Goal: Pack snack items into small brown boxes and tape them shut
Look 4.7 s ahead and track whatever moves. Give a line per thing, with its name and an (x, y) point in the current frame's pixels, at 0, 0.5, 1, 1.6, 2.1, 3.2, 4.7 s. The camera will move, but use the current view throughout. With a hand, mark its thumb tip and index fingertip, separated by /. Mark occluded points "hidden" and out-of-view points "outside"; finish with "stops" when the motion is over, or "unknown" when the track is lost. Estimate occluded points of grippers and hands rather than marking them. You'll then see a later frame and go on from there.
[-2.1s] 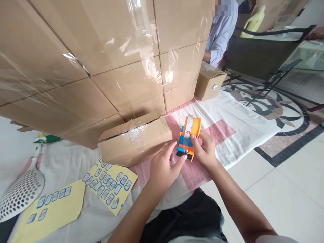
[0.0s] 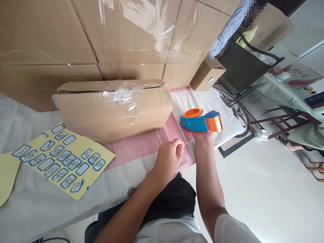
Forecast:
orange and blue tape dispenser: (201, 122) (184, 116) (178, 118) stops
small brown cardboard box: (115, 109) (115, 109) (115, 109) (115, 109) (115, 109) (132, 108) (241, 98)
strip of clear tape: hidden (177, 142) (167, 143) (130, 136) (127, 98) (123, 95) (251, 83)
left hand: (182, 143)/(185, 147) (178, 142)/(179, 144) (163, 150)/(171, 141) (129, 149)/(124, 133) (118, 143)/(128, 152) (126, 118)/(131, 98) (114, 129)/(104, 114)
right hand: (215, 114)/(202, 120) (193, 112)/(190, 113) (169, 145)/(167, 142) (129, 131)/(133, 131) (129, 81)/(133, 86) (130, 87)/(135, 92) (242, 108)/(272, 101)

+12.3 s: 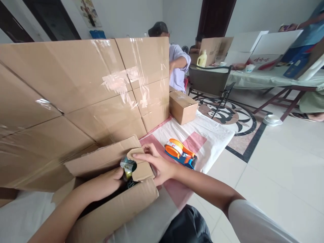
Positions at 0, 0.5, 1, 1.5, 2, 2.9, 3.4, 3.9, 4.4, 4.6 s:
orange and blue tape dispenser: (180, 153) (180, 153) (180, 153) (180, 153) (181, 154) (179, 138) (177, 132) (174, 140) (168, 143) (168, 143)
small brown cardboard box: (109, 192) (110, 193) (114, 185) (121, 175) (119, 176) (112, 182) stops
green snack bag: (128, 171) (114, 183) (114, 183) hidden hidden hidden hidden hidden hidden hidden
strip of clear tape: hidden hidden hidden hidden hidden hidden (175, 154) (174, 155) (173, 157) (165, 166)
left hand: (130, 176)/(135, 166) (95, 242)/(62, 214) (79, 197)/(58, 186) (131, 192)/(117, 171) (122, 188)/(114, 173) (181, 158)/(182, 163) (179, 156)/(180, 163) (183, 161)/(186, 166) (177, 160)/(179, 167) (169, 170)/(173, 176)
right hand: (145, 193)/(133, 157) (145, 191)/(136, 156) (145, 187)/(138, 155) (162, 160)/(158, 140) (183, 151)/(183, 154) (182, 135)/(182, 140) (179, 125)/(179, 130) (179, 126)/(178, 134) (176, 137)/(175, 136) (168, 170)/(167, 167)

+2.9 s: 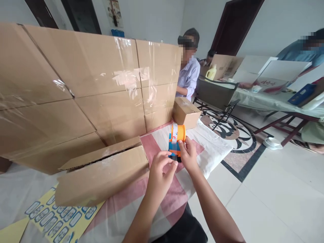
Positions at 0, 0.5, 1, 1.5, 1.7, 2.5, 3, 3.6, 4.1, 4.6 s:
orange and blue tape dispenser: (177, 141) (176, 134) (171, 141) (161, 139) stops
small brown cardboard box: (104, 174) (104, 174) (104, 174) (104, 174) (104, 174) (106, 169) (112, 166) (116, 166) (106, 175) (185, 155)
strip of clear tape: hidden (170, 156) (169, 157) (168, 159) (158, 166) (106, 163) (109, 159) (108, 159) (103, 172) (186, 152)
left hand: (175, 161)/(176, 166) (173, 158)/(173, 166) (177, 165)/(179, 171) (171, 162)/(172, 170) (162, 170)/(164, 177) (112, 184)/(110, 170) (118, 180)/(119, 166) (118, 179)/(118, 166) (69, 209)/(55, 202) (156, 176)/(140, 149)
right hand: (180, 139)/(179, 143) (178, 129)/(178, 133) (179, 129)/(176, 137) (174, 140)/(173, 138) (161, 170)/(160, 166) (95, 157)/(105, 160) (111, 154)/(110, 154) (102, 161)/(121, 151) (129, 196)/(131, 144) (200, 196)/(234, 177)

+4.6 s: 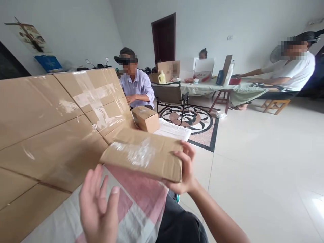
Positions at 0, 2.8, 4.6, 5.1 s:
small brown cardboard box: (143, 155) (142, 115) stops
small brown cardboard box: hidden (74, 230) (98, 181) (98, 181)
left hand: (116, 187)/(91, 172) outside outside unknown
right hand: (163, 180)/(174, 153) (144, 130)/(144, 128) unknown

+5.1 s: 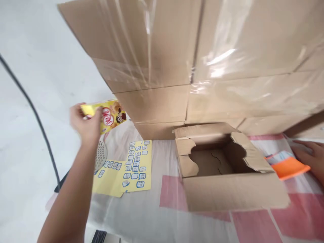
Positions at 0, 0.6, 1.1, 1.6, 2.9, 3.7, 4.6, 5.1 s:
orange and blue tape dispenser: (288, 166) (288, 166) (288, 166) (288, 166) (288, 166) (288, 166) (266, 178) hidden
small brown cardboard box: (225, 169) (225, 169) (225, 169) (224, 170) (225, 176) (212, 160) (218, 168) (219, 168)
yellow snack carton: (106, 115) (229, 152) (241, 147) (231, 160) (231, 160) hidden hidden hidden
left hand: (102, 111)/(86, 106) (209, 156)/(194, 131) (219, 149)/(205, 127) (206, 152)/(202, 129) (187, 147)/(193, 141) (182, 156)/(190, 155) (182, 153)/(188, 156) (310, 237)/(294, 213)

